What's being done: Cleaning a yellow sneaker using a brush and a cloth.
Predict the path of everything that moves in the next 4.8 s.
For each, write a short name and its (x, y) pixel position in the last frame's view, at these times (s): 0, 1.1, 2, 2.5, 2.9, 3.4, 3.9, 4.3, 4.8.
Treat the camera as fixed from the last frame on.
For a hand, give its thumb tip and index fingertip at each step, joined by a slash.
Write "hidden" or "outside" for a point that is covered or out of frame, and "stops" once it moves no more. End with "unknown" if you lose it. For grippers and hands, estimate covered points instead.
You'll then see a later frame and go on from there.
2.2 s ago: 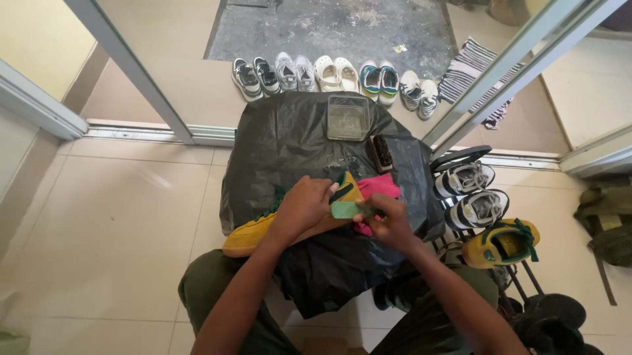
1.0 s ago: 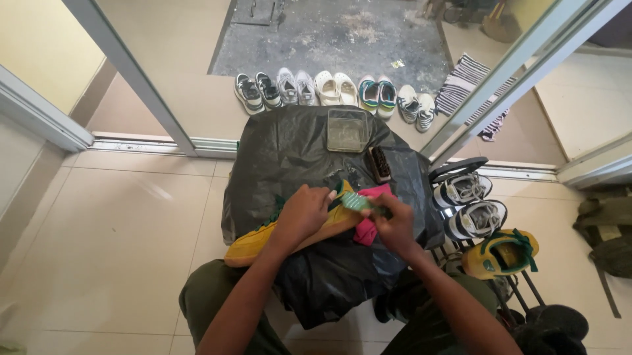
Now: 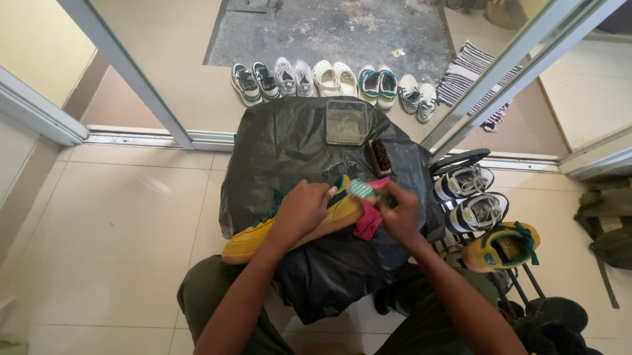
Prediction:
green scrub brush: (368, 194) (371, 191) (366, 205) (375, 198) (367, 201) (362, 200) (334, 228) (366, 196) (367, 192)
right hand: (366, 199)/(374, 193) (371, 196)/(378, 191) (362, 211)/(371, 204) (370, 203)/(380, 198) (365, 206)/(373, 201) (359, 204)/(370, 200) (329, 233)/(338, 226) (365, 200)/(374, 199) (362, 196)/(374, 195)

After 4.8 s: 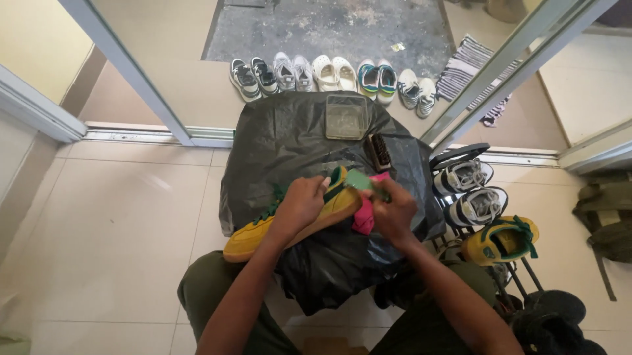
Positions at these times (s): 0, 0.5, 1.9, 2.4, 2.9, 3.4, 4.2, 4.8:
yellow sneaker with green laces: (292, 220) (292, 220) (292, 221) (294, 220) (294, 216) (293, 210) (294, 213) (319, 219)
green scrub brush: (367, 185) (368, 183) (348, 205) (394, 154) (375, 124) (347, 117) (359, 110) (406, 144)
left hand: (324, 182)/(320, 199) (319, 181)/(318, 198) (325, 181)/(326, 190) (345, 205)/(336, 198) (346, 205)/(337, 197) (351, 192)/(338, 190) (369, 197)/(346, 191) (350, 187)/(331, 196)
right hand: (362, 190)/(374, 189) (363, 187)/(373, 185) (347, 209)/(352, 205) (399, 163)/(403, 161) (376, 133)/(380, 124) (356, 122)/(350, 112) (363, 117)/(365, 106) (412, 154)/(413, 138)

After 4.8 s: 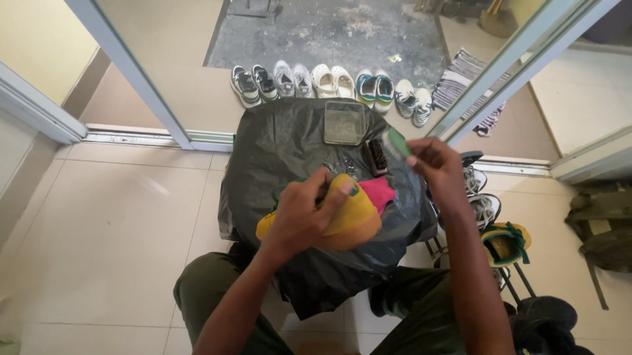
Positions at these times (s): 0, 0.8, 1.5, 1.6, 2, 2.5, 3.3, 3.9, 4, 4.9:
yellow sneaker with green laces: (318, 217) (310, 192) (309, 199) (309, 198) (309, 199) (307, 199) (306, 200) (309, 199) (308, 201) (313, 199)
green scrub brush: (402, 149) (385, 199) (372, 242) (361, 251) (350, 253) (367, 231) (354, 252) (346, 261) (361, 242) (355, 244)
left hand: (348, 186)/(330, 196) (345, 224)/(335, 222) (350, 247)/(339, 241) (349, 245)/(340, 240) (349, 236)/(338, 246) (351, 233)/(333, 247) (343, 235)/(326, 249) (353, 238)/(339, 241) (351, 248)/(341, 243) (342, 246)/(333, 247)
right hand: (407, 158)/(409, 143) (385, 203)/(392, 191) (377, 243)/(383, 242) (367, 250)/(372, 252) (354, 245)/(364, 255) (369, 224)/(377, 227) (379, 261)/(365, 249) (352, 251)/(358, 251) (370, 233)/(372, 233) (356, 239)/(362, 231)

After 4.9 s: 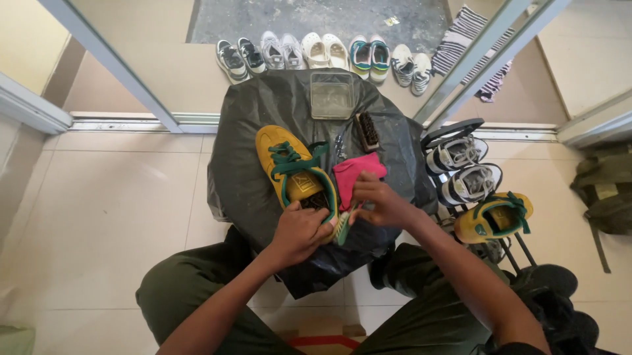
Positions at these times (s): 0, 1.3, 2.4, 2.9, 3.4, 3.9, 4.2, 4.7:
green scrub brush: (346, 222) (341, 197) (367, 206) hidden hidden hidden hidden (431, 197)
left hand: (332, 225)/(323, 226) (319, 230)/(310, 234) (314, 230)/(306, 233) (316, 229)/(308, 231) (319, 230)/(310, 231) (334, 229)/(320, 229) (334, 227)/(320, 226) (330, 220)/(320, 216)
right hand: (345, 217)/(352, 209) (341, 192)/(348, 186) (375, 238)/(361, 199) unknown

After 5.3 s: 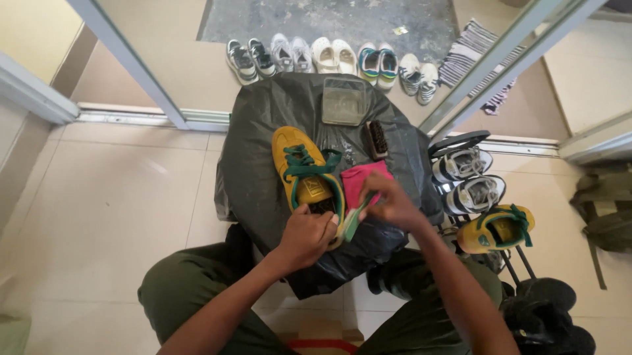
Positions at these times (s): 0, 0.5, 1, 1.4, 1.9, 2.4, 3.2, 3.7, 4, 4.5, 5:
green scrub brush: (357, 216) (350, 220) (352, 217) (354, 205) (353, 208) (350, 221) (360, 210) (352, 234) (356, 227) (350, 236) (364, 200)
left hand: (339, 223)/(333, 219) (335, 224)/(330, 220) (335, 221)/(329, 222) (335, 222)/(329, 223) (334, 222)/(328, 225) (334, 221)/(326, 232) (330, 220)/(320, 231) (333, 220)/(319, 232) (333, 218)/(321, 232) (335, 218)/(329, 228) (335, 214)/(329, 227)
right hand: (355, 219)/(358, 206) (348, 213)/(352, 207) (349, 211)/(355, 203) (356, 197)/(362, 191) (352, 207)/(359, 196) (347, 217)/(353, 206) (358, 211)/(367, 201) (354, 225)/(360, 222) (360, 219)/(366, 217) (350, 235)/(363, 232) (366, 193)/(372, 188)

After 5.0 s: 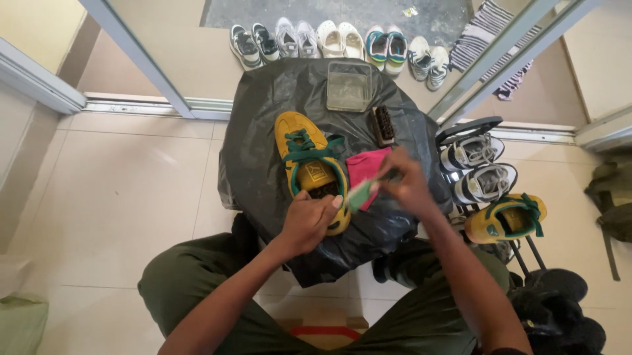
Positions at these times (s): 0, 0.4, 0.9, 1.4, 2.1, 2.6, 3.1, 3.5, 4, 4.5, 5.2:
green scrub brush: (367, 189) (370, 180) (358, 187) (357, 167) (393, 131) (405, 115) (391, 112) (383, 109) (361, 83) (362, 85) (385, 97)
left hand: (337, 202)/(331, 215) (338, 207)/(330, 216) (342, 212)/(333, 211) (346, 214)/(335, 209) (353, 196)/(336, 186) (351, 184)/(332, 175) (345, 191)/(333, 173) (336, 197)/(324, 174) (341, 188)/(323, 177) stops
right hand: (370, 182)/(376, 177) (372, 179)/(379, 169) (358, 186)/(364, 175) (357, 164)/(363, 155) (393, 134)/(401, 132) (406, 135)/(413, 125) (394, 132)/(403, 121) (389, 126)/(393, 114) (370, 96)/(369, 92) (373, 95)/(371, 93) (396, 110)/(389, 111)

